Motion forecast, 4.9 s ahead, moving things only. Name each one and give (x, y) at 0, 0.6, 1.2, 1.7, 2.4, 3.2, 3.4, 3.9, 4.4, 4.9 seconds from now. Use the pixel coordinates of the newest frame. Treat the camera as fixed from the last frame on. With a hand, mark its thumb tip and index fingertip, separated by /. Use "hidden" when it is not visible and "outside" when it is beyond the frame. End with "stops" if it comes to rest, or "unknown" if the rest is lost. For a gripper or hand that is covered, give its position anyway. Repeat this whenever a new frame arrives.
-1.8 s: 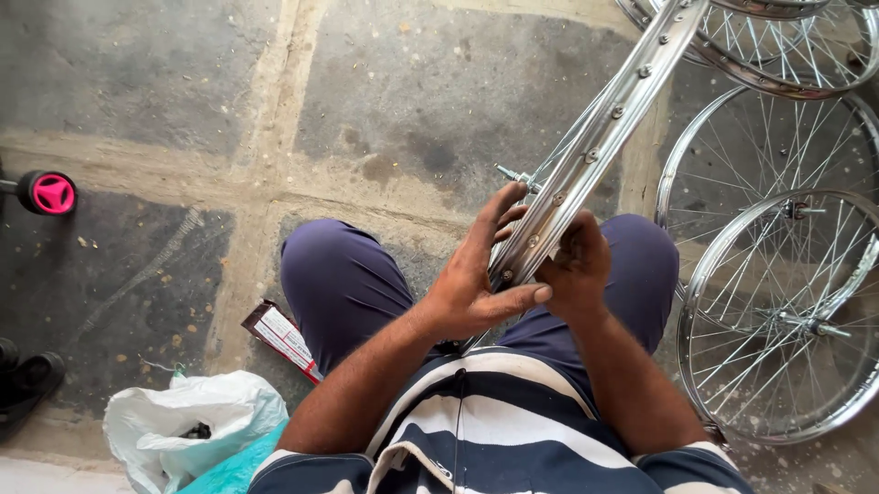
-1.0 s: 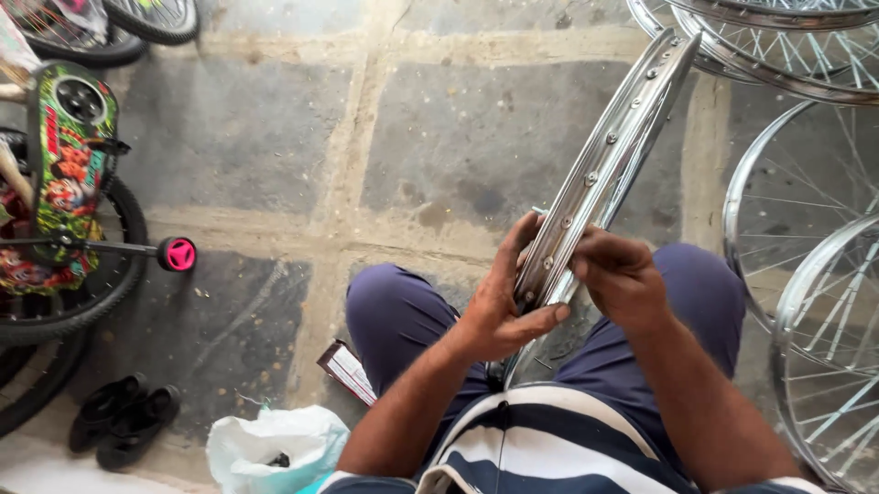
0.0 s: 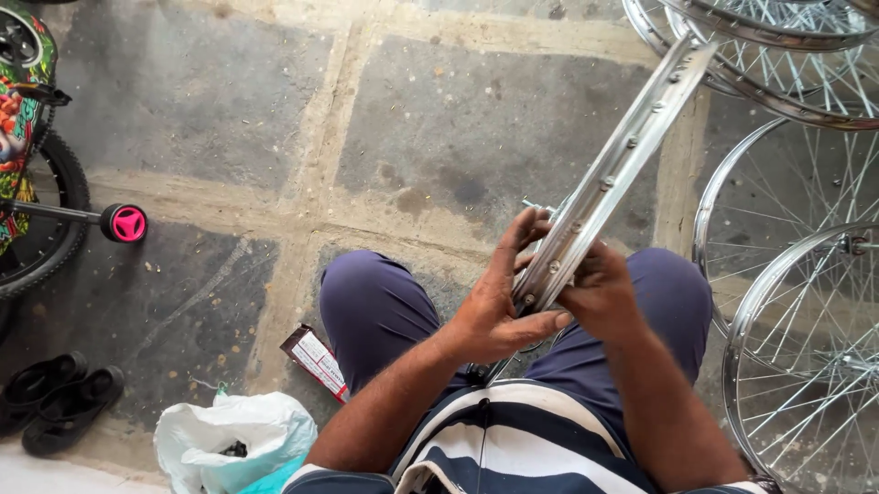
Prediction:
left hand: (563, 324)/(525, 212) (560, 326)/(525, 216) (552, 323)/(511, 211) (553, 323)/(516, 209) (553, 328)/(514, 214) (559, 323)/(537, 220) (553, 332)/(522, 228) stops
right hand: (558, 280)/(559, 237) (549, 282)/(555, 240) (567, 282)/(570, 245) (557, 279)/(561, 240) (551, 274)/(569, 242) (584, 267)/(574, 249) (567, 280)/(567, 259) (546, 290)/(547, 253) (560, 289)/(563, 261) (554, 282)/(556, 251)

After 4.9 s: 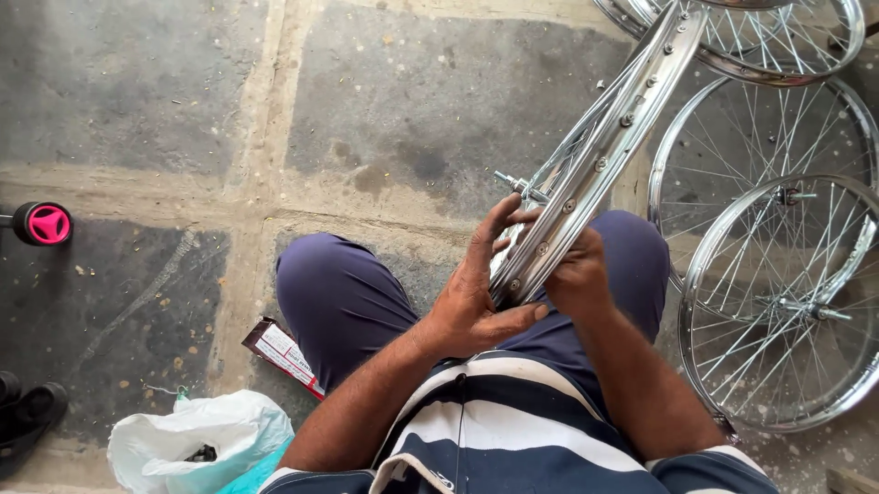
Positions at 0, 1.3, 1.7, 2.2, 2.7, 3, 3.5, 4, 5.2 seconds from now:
chrome spoked bicycle wheel: (586, 167) (597, 168) (577, 165) (573, 166) (573, 161) (571, 172) (583, 160) (557, 129) (542, 149)
small metal spoke wrench: hidden hidden (560, 257) hidden hidden hidden (678, 212) (704, 242) hidden
left hand: (543, 314)/(504, 201) (563, 300)/(529, 180) (557, 278)/(535, 166) (539, 300)/(505, 190) (537, 304)/(492, 190) (538, 299)/(503, 208) (529, 184)/(510, 161) (594, 158)/(514, 46) (523, 273)/(461, 160)
right hand: (540, 256)/(541, 224) (549, 273)/(560, 245) (549, 249)/(560, 228) (550, 247)/(551, 220) (533, 259)/(523, 220) (533, 250)/(531, 218) (672, 232)/(683, 213) (700, 271)/(711, 249) (516, 222)/(510, 207)

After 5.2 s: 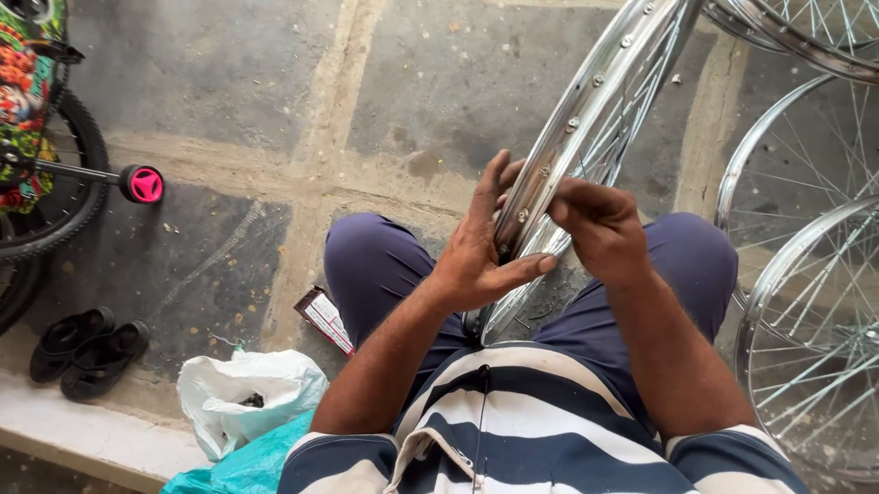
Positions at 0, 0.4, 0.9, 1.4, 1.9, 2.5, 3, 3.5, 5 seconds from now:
chrome spoked bicycle wheel: (584, 148) (574, 145) (582, 165) (585, 158) (605, 172) (620, 177) (614, 164) (607, 160) (620, 170)
left hand: (551, 269)/(500, 154) (544, 286)/(491, 163) (549, 289)/(502, 171) (544, 286)/(504, 170) (559, 300)/(524, 183) (574, 306)/(535, 193) (567, 303)/(525, 185) (557, 303)/(520, 188) (569, 310)/(532, 192)
right hand: (552, 220)/(546, 205) (543, 243)/(550, 199) (560, 231)/(567, 199) (563, 243)/(560, 206) (567, 246)/(570, 213) (564, 263)/(573, 213) (567, 241)/(592, 200) (561, 262)/(556, 226) (558, 258)/(561, 223)

